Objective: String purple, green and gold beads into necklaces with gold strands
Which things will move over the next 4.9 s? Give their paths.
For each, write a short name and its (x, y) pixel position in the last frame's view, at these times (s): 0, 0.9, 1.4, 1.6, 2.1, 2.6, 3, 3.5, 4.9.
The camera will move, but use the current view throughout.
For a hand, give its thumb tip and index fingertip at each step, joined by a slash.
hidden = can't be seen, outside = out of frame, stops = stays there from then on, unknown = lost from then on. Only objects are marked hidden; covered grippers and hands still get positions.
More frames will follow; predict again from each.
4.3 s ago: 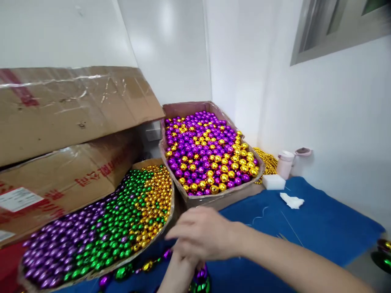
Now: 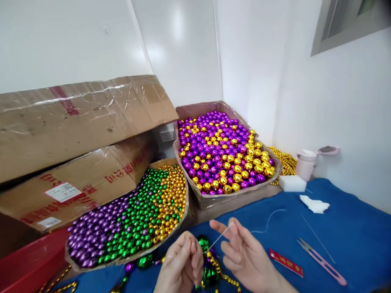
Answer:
purple, green and gold bead necklace: (206, 265) (189, 259) (158, 264) (170, 260) (198, 270) (205, 260) (202, 260) (204, 254) (202, 266)
left hand: (191, 237)/(193, 255) (190, 203)/(195, 218) (117, 133)/(116, 155) (136, 158)/(128, 178) (201, 204)/(202, 223) (202, 204)/(205, 218) (209, 227)/(205, 242) (204, 237)/(206, 251) (201, 251)/(199, 252)
right hand: (233, 221)/(230, 236) (213, 214)/(215, 221) unknown

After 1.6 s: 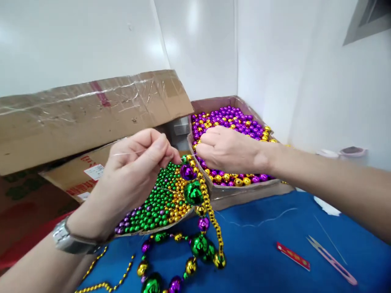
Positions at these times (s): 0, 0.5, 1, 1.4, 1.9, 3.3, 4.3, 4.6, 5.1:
purple, green and gold bead necklace: (197, 220) (213, 238) (218, 234) (214, 235) (216, 231) (213, 241) (211, 236) (213, 234) (212, 233)
left hand: (172, 139)/(167, 153) (217, 186)/(217, 202) (217, 187)/(219, 200) (222, 209)/(217, 221) (216, 217)/(217, 229) (212, 230)/(210, 231) (217, 235)/(219, 235) (204, 226)/(208, 235) (192, 215)/(193, 223)
right hand: (197, 153)/(210, 161) (224, 197)/(232, 202) (230, 212)/(228, 198) (223, 216)/(212, 208) (233, 242)/(227, 244) (217, 227)/(218, 235) (218, 227)/(219, 238) (227, 221)/(231, 231) (238, 212)/(239, 220)

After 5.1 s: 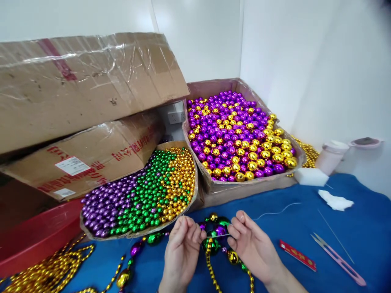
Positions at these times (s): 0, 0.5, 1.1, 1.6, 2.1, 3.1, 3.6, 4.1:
purple, green and gold bead necklace: (211, 241) (210, 244) (213, 242) (210, 229) (213, 241) (220, 242) (229, 245) hidden
pink thread snips: (338, 259) (338, 259) (338, 259) (338, 259) (338, 259) (338, 259) (338, 259) (332, 244)
left hand: (187, 219)/(188, 229) (199, 234)/(204, 243) (205, 232)/(210, 241) (213, 237)/(215, 247) (208, 235)/(209, 244) (216, 236)/(221, 250) unknown
right hand: (242, 216)/(243, 224) (236, 228)/(239, 242) (219, 235)/(213, 233) (209, 249)/(207, 252) (228, 240)/(227, 249) (221, 259)/(226, 271) (243, 204)/(236, 217) (328, 250)/(319, 244)

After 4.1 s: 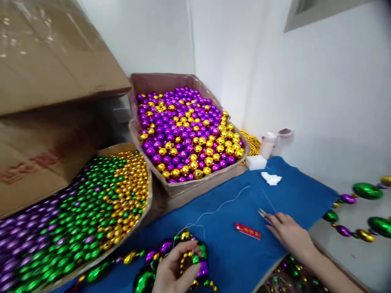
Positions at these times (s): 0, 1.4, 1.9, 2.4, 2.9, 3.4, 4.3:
purple, green and gold bead necklace: hidden (169, 271) (174, 272) (173, 269) (177, 266) (168, 278) (166, 280)
pink thread snips: (268, 218) (199, 255) (214, 254) (217, 247) (233, 248) hidden hidden
red lighter: (248, 231) (248, 231) (248, 231) (248, 231) (238, 231) (206, 254) (206, 255)
right hand: (266, 224)/(261, 220) (200, 257)/(197, 265) (214, 256)/(207, 260) (217, 252)/(211, 250) (242, 234)/(236, 228) (197, 271)/(209, 254) (201, 266)/(208, 255)

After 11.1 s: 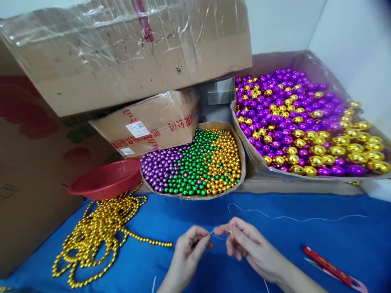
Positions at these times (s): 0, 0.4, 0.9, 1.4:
long gold bead strand: (98, 234) (99, 234) (110, 230) (113, 226)
long white thread: (275, 217) (288, 220) (288, 216) (291, 217)
left hand: (211, 236)/(212, 237) (238, 231)/(241, 236) (242, 235)/(239, 245) (237, 235)/(237, 247)
right hand: (232, 229)/(223, 240) (244, 246)/(233, 231) (252, 251)/(246, 256) (241, 229)/(233, 224)

